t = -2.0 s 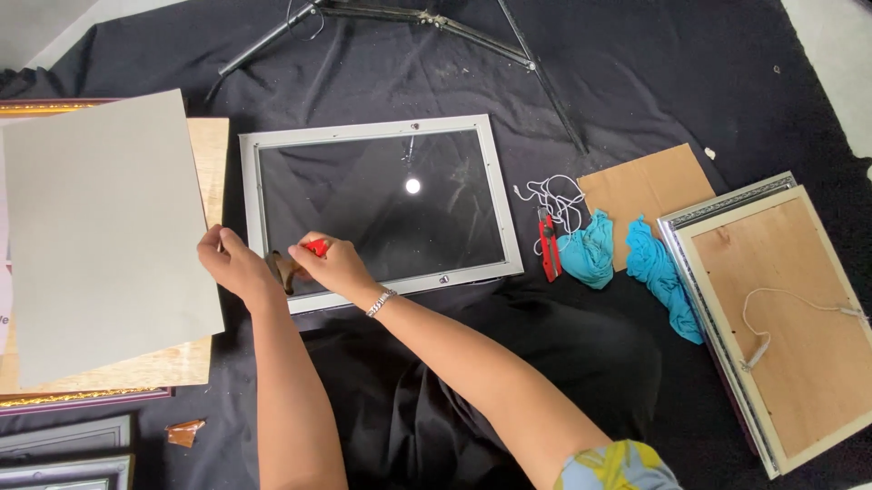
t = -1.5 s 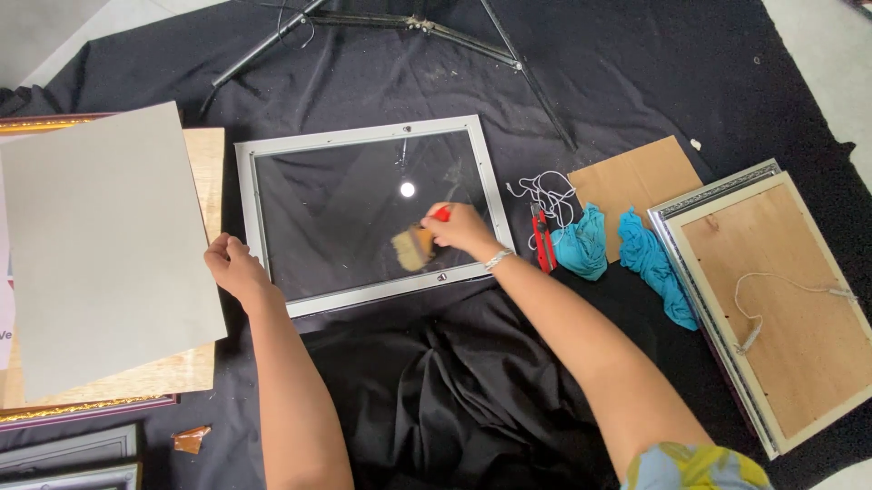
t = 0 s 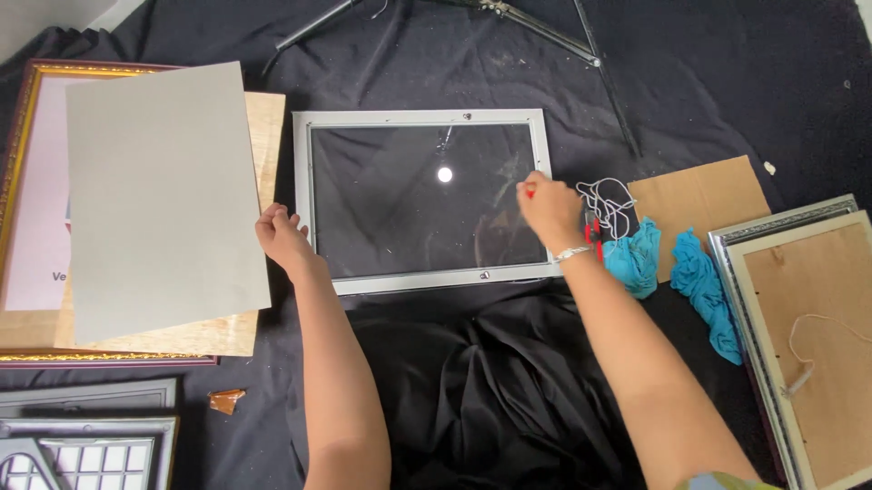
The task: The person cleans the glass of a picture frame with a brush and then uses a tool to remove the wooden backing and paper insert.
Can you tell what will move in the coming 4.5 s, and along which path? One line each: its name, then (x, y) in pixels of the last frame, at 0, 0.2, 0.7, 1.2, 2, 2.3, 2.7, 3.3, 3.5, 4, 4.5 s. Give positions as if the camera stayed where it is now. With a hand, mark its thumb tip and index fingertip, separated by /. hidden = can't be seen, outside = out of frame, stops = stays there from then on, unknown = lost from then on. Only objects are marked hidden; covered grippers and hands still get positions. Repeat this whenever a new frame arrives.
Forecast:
paintbrush with red-tipped handle: (529, 195) (417, 194) (440, 176) (554, 141) (370, 132) (521, 132) (515, 110) (361, 140) (364, 183) (370, 260) (553, 243)
left hand: (277, 214)/(277, 207) (288, 217)/(288, 211) (288, 221)/(288, 215) (333, 217)/(308, 215) (338, 207)/(322, 213) (335, 205)/(330, 215) (323, 199)/(324, 208) (306, 197)/(311, 207) (301, 197)/(310, 207) (297, 198)/(308, 207) (306, 200)/(313, 209)
right hand: (522, 187)/(531, 193) (409, 188)/(420, 195) (446, 164)/(448, 162) (548, 139)/(554, 144) (373, 116)/(379, 115) (540, 109)/(544, 115) (513, 107)/(518, 113) (365, 128)/(370, 138) (372, 179)/(376, 186) (375, 259)/(378, 258) (551, 240)/(554, 235)

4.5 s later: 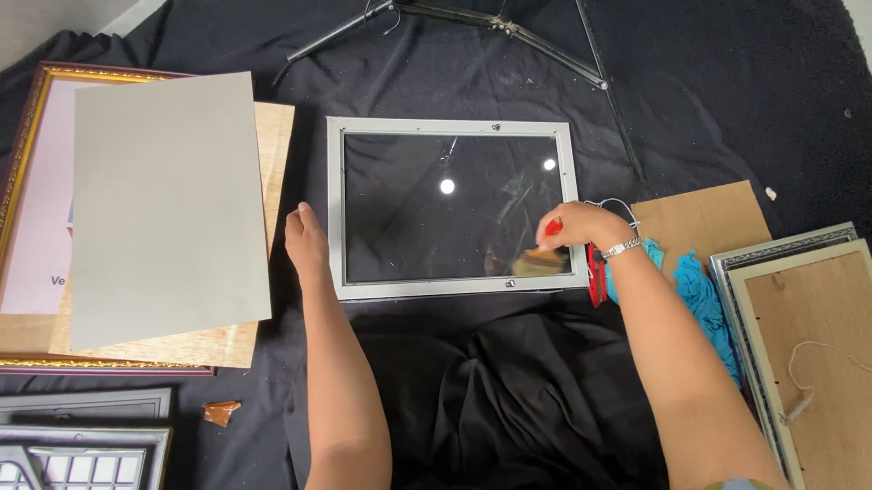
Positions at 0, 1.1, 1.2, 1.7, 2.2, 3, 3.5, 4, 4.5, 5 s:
paintbrush with red-tipped handle: (544, 253) (526, 248) (559, 248) (561, 228) (570, 241) (572, 226) (570, 215) (570, 124) (482, 91) (407, 134)
left hand: (299, 202)/(306, 211) (323, 215)/(318, 221) (323, 215)/(316, 220) (323, 219)/(315, 225) (322, 218)/(315, 224) (322, 216)/(316, 221) (324, 215)/(319, 220) (328, 215)/(323, 221) stops
right hand: (542, 250)/(545, 245) (535, 248)/(530, 239) (553, 236)/(556, 233) (552, 201)/(558, 223) (556, 204)/(563, 217) (565, 192)/(576, 206) (565, 182)/(572, 190) (565, 101)/(576, 110) (484, 104)/(486, 94) (418, 151)/(414, 137)

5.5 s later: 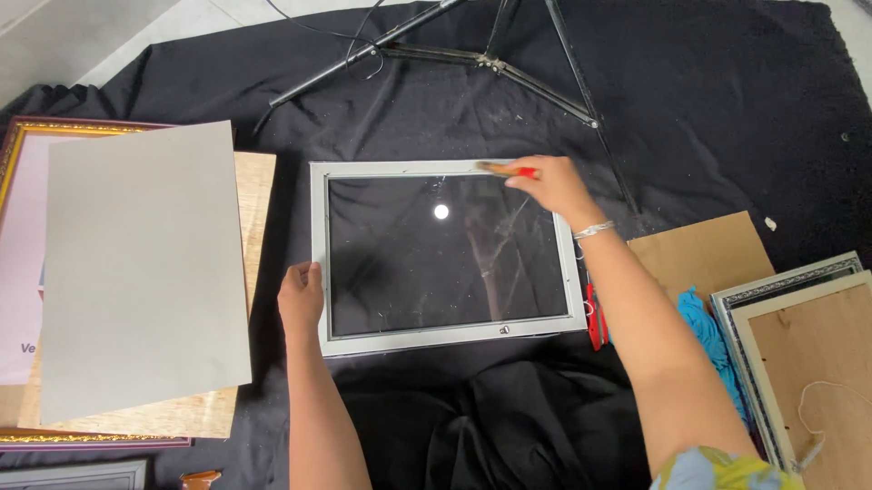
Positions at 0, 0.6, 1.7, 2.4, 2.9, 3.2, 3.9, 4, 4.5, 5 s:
paintbrush with red-tipped handle: (503, 169) (573, 174) (538, 177) (361, 147) (358, 171) (411, 191) (340, 215) (368, 215) (492, 206) (464, 240)
right hand: (509, 185)/(509, 171) (569, 183)/(571, 174) (540, 183)/(544, 173) (371, 146)/(371, 140) (373, 162)/(374, 161) (431, 172)/(431, 172) (350, 203)/(350, 201) (377, 200)/(376, 198) (503, 186)/(502, 185) (480, 223)/(481, 218)

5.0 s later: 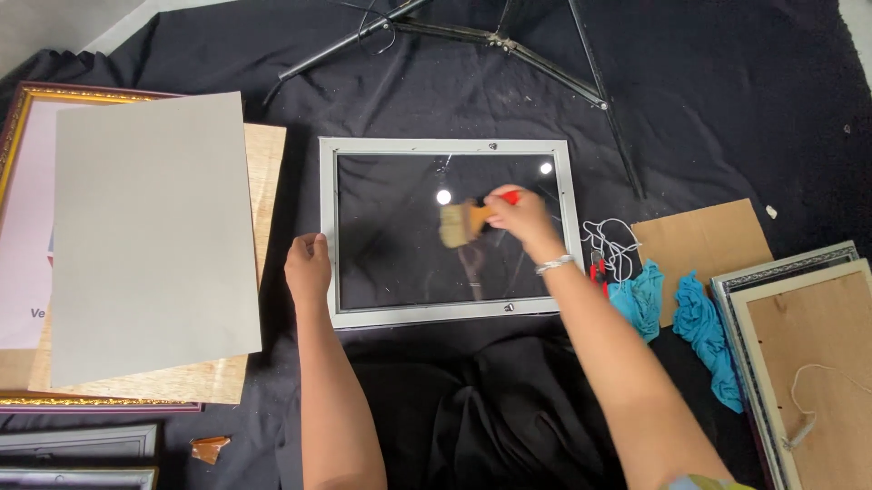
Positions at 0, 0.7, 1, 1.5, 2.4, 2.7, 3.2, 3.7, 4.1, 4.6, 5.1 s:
paintbrush with red-tipped handle: (473, 218) (384, 251) (569, 246) (364, 281) (361, 282) (476, 271) (537, 261) (626, 204) (578, 268) (567, 210) (562, 270)
right hand: (490, 201)/(490, 196) (395, 238)/(397, 233) (582, 226)/(585, 226) (376, 278)/(374, 269) (372, 276)/(371, 268) (492, 263)/(492, 253) (554, 260)/(552, 248) (616, 218)/(623, 211) (587, 267)/(582, 254) (573, 236)/(569, 222) (578, 275)/(573, 262)

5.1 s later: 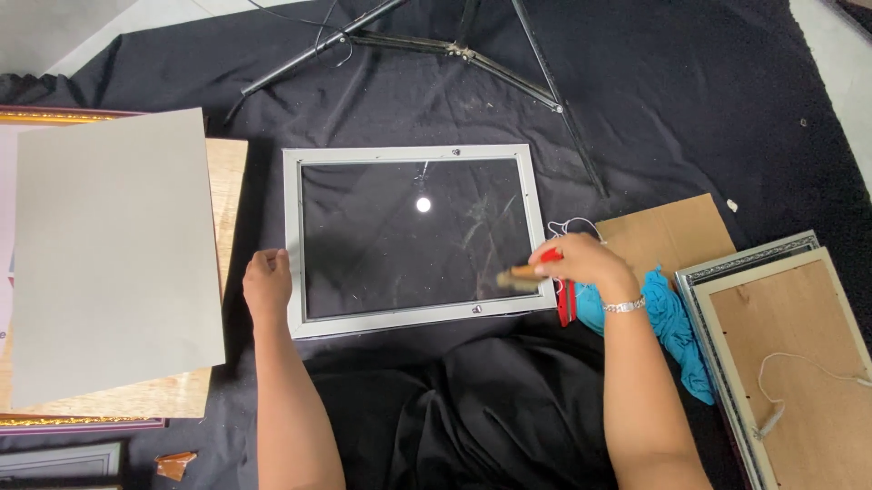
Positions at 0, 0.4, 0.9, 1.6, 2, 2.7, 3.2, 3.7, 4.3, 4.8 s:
paintbrush with red-tipped handle: (526, 272) (524, 287) (508, 239) (522, 215) (524, 215) (527, 267) (523, 253) (517, 220) (522, 232) (517, 267)
right hand: (541, 276)/(536, 264) (525, 283)/(525, 275) (524, 240)/(524, 224) (533, 205)/(540, 210) (531, 200)/(542, 215) (515, 232)/(532, 246) (519, 236)/(530, 238) (526, 215)/(537, 214) (529, 225)/(538, 223) (513, 250)/(524, 251)

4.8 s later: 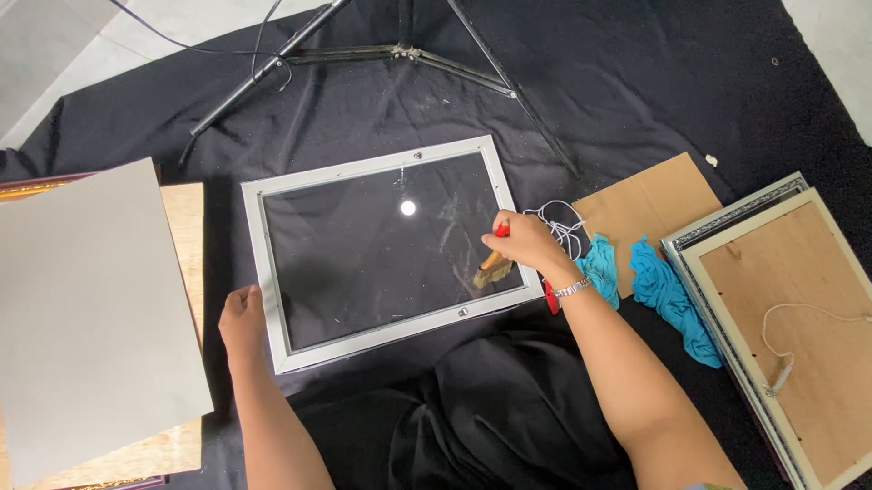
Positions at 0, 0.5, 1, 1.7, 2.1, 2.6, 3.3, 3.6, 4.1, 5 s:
paintbrush with red-tipped handle: (495, 261) (496, 263) (498, 265) (510, 274) (497, 256) (450, 285) (470, 221) (466, 218) (445, 250) (413, 301)
right hand: (487, 245)/(499, 244) (485, 243)/(498, 244) (485, 243)/(500, 246) (509, 260)/(513, 255) (497, 234)/(506, 234) (455, 275)/(450, 262) (476, 236)/(477, 228) (468, 240)/(468, 233) (449, 257)/(453, 248) (421, 309)/(420, 301)

